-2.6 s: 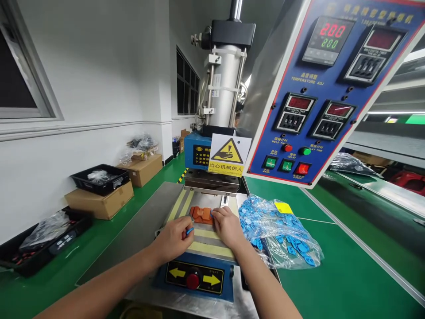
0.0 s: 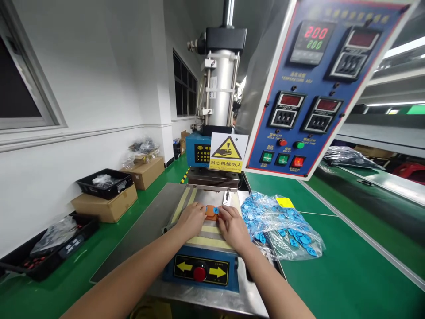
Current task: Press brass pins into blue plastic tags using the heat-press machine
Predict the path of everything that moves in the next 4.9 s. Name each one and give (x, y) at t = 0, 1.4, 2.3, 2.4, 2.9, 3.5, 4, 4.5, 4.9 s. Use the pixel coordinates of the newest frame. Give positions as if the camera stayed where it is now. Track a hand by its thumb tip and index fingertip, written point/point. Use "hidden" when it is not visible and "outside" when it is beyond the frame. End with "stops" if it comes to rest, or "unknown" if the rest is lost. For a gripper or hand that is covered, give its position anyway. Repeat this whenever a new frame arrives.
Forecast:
small brass pin: hidden hidden (252, 245) (246, 239) (218, 209) (216, 209) (216, 207) hidden hidden
small brass pin: hidden hidden (232, 257) (229, 255) (206, 252) (204, 254) (200, 248) (200, 226) (200, 212)
left hand: (205, 214)/(205, 213) (258, 261)/(265, 264) (234, 259)/(233, 256) (229, 257)/(229, 254) (204, 253)/(209, 252) (202, 252)/(205, 257) (199, 248)/(202, 252) unknown
right hand: (222, 218)/(218, 209) (265, 264)/(260, 264) (255, 251)/(253, 249) (247, 241)/(245, 241) (219, 208)/(217, 210) (216, 208)/(214, 209) (223, 214)/(213, 211) stops

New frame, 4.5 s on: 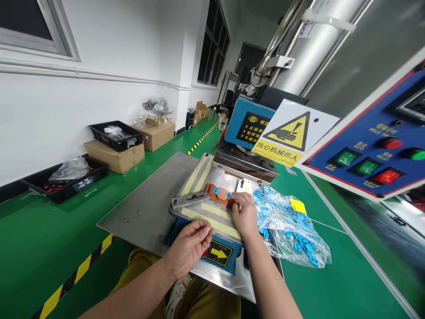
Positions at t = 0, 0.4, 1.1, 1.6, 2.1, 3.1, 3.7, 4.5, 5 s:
small brass pin: (215, 211) (217, 197) hidden hidden hidden hidden hidden hidden hidden
small brass pin: hidden hidden hidden hidden hidden (283, 271) (272, 253) (257, 228) (231, 192)
small brass pin: hidden hidden hidden hidden hidden hidden hidden (244, 240) (212, 235)
right hand: (237, 204)/(227, 197) (237, 204)/(227, 196) (237, 204)/(228, 197) (262, 221)/(253, 212) (267, 271)/(264, 273) (287, 277)/(279, 272) (276, 283)/(263, 268) (259, 232)/(253, 229) (233, 192)/(228, 193)

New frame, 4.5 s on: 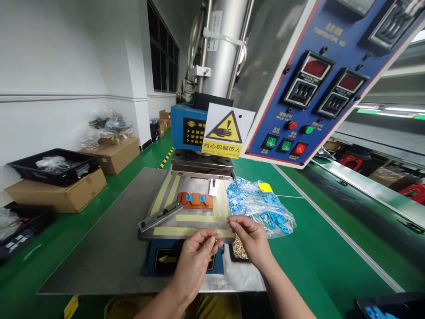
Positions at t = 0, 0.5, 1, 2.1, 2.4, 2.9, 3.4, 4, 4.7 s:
small brass pin: (228, 220) (203, 194) (201, 194) hidden hidden hidden hidden hidden hidden
small brass pin: (217, 237) (187, 244) (175, 213) (191, 194) hidden hidden hidden hidden hidden
left hand: (217, 238)/(216, 235) (185, 244)/(186, 243) (171, 216)/(175, 212) (187, 196)/(193, 195) (188, 195)/(192, 195) (184, 197)/(192, 199) (181, 199)/(192, 198) (183, 198)/(191, 197) (185, 197)/(190, 197)
right hand: (230, 223)/(226, 222) (204, 193)/(200, 196) (203, 194)/(197, 196) (211, 198)/(200, 195) stops

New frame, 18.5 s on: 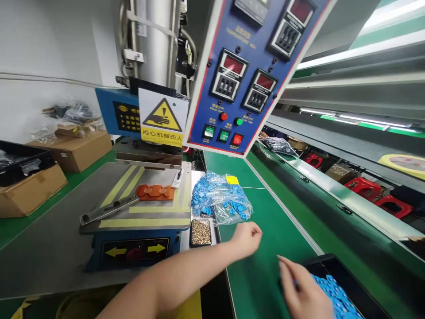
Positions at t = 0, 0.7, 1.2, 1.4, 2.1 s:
blue plastic tag: hidden hidden (228, 212) (230, 214) (149, 198)
blue plastic tag: hidden hidden (236, 215) (235, 216) (199, 207)
left hand: (257, 236)/(262, 236) (226, 209)/(228, 210) (229, 216)/(228, 213) (229, 216)/(229, 215) (151, 203)/(157, 200)

